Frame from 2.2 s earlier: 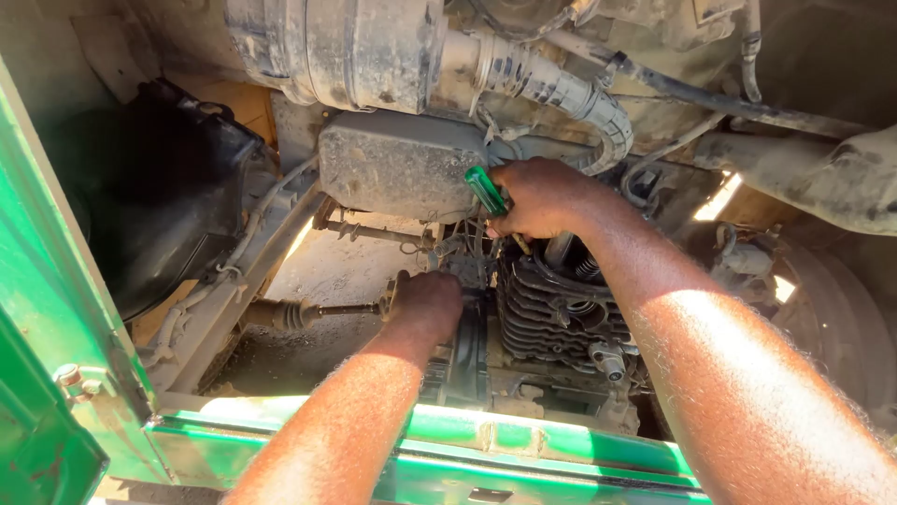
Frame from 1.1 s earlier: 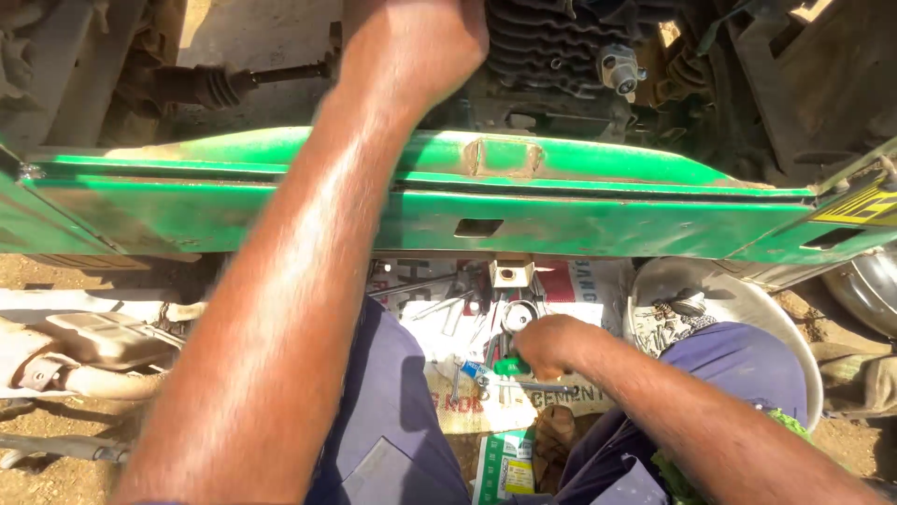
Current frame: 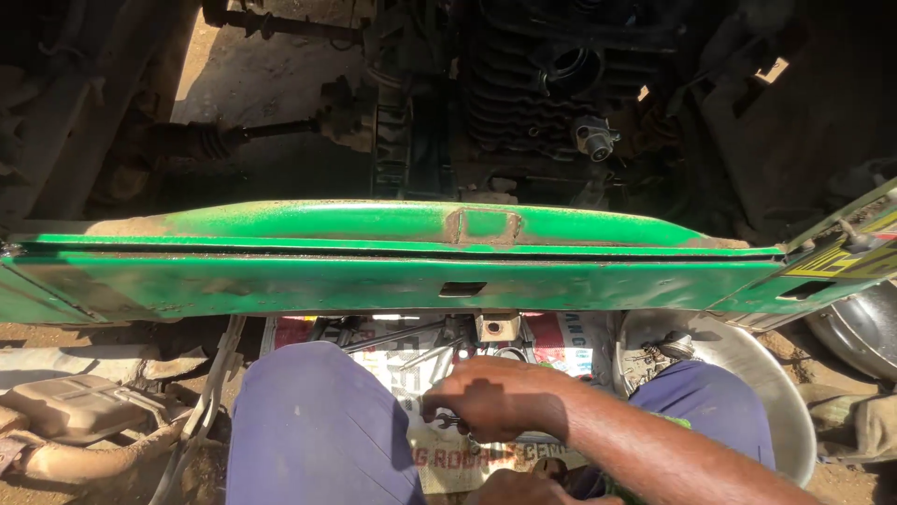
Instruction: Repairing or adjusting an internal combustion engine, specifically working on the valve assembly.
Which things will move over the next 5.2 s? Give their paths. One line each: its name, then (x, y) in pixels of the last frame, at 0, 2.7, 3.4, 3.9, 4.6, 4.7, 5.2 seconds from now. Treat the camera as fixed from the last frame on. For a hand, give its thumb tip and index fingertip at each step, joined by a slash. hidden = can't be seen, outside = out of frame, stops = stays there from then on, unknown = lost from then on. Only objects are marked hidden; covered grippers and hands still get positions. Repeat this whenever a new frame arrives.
small silver spanner: hidden (600, 50) (554, 71) (541, 72) (549, 51) (551, 48) (568, 133)
right hand: (472, 417)/(445, 414) (571, 64)/(565, 71) (545, 58)/(538, 100) (524, 84)/(553, 97) (521, 91)/(579, 61) (546, 72)/(580, 51) (548, 78)/(532, 117)

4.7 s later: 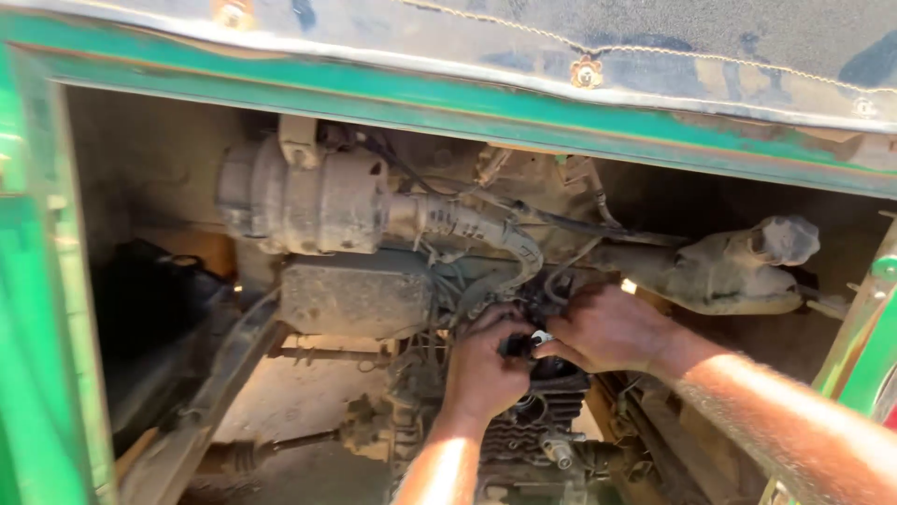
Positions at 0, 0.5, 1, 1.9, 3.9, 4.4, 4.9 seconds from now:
small silver spanner: (549, 337) (574, 390) (550, 341) (547, 341) hidden hidden hidden
right hand: (550, 352)/(568, 336) (552, 355)/(546, 379) (550, 340)/(556, 353) (561, 339)/(554, 352) outside outside unknown

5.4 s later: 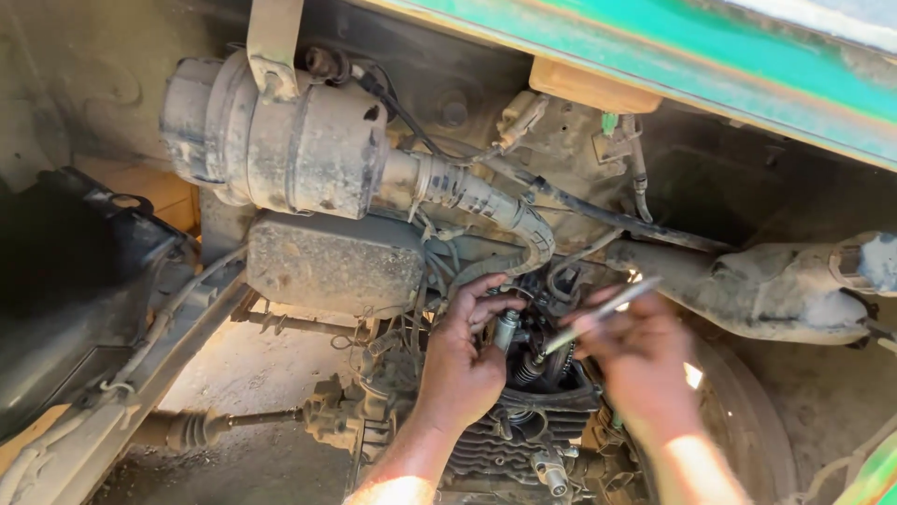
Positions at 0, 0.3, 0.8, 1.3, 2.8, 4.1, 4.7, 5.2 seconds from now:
small silver spanner: (598, 316) (631, 292) (612, 291) (584, 300) (659, 290) (593, 354) (622, 343) (645, 362)
left hand: (492, 350)/(503, 278) (497, 349)/(507, 280) (494, 350)/(505, 281) (507, 346)/(502, 283) (510, 356)/(526, 302) (513, 360)/(516, 291) (505, 339)/(494, 275) (526, 369)/(541, 332)
right hand: (593, 321)/(609, 301) (598, 322)/(603, 296) (573, 314)/(577, 295) (561, 329)/(560, 307) (603, 322)/(605, 302) (573, 376)/(581, 363) (587, 355)/(591, 349) (632, 384)/(613, 362)

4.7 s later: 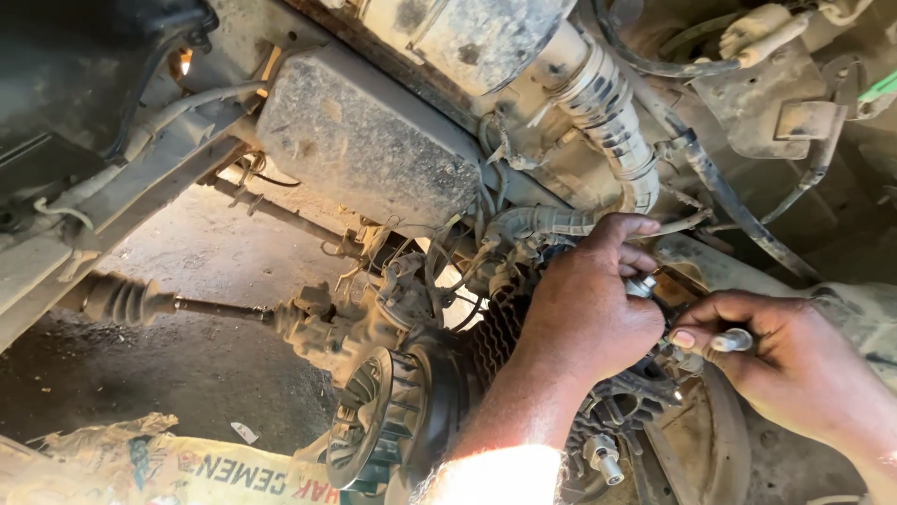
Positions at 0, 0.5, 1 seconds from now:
small silver spanner: (726, 341) (749, 368) hidden
left hand: (641, 304)/(649, 227) (636, 340)/(666, 306) (670, 328)/(655, 316)
right hand: (679, 340)/(679, 334) (724, 384)/(709, 356) outside

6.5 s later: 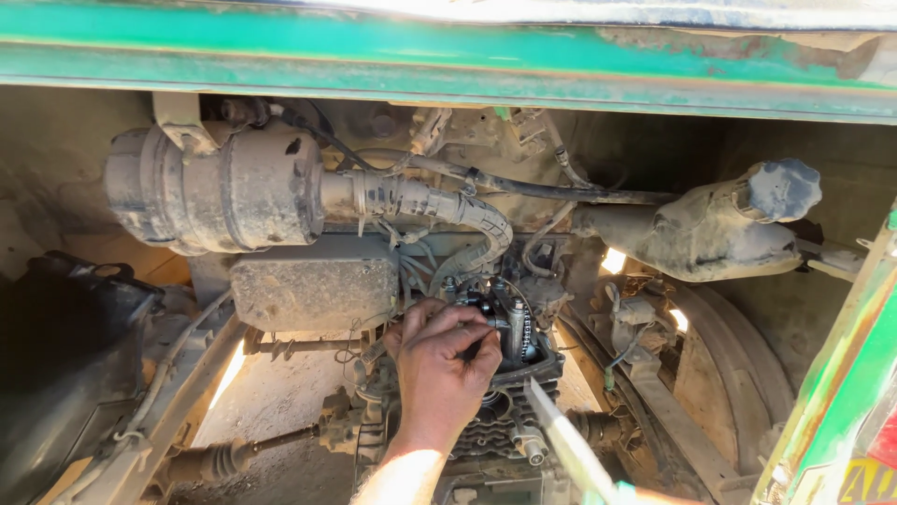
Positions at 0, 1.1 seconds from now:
green-handled pliers: (582, 460) (577, 336)
left hand: (496, 342)/(490, 335) (487, 353)/(481, 310)
right hand: outside/(632, 496) (615, 352)/(610, 332)

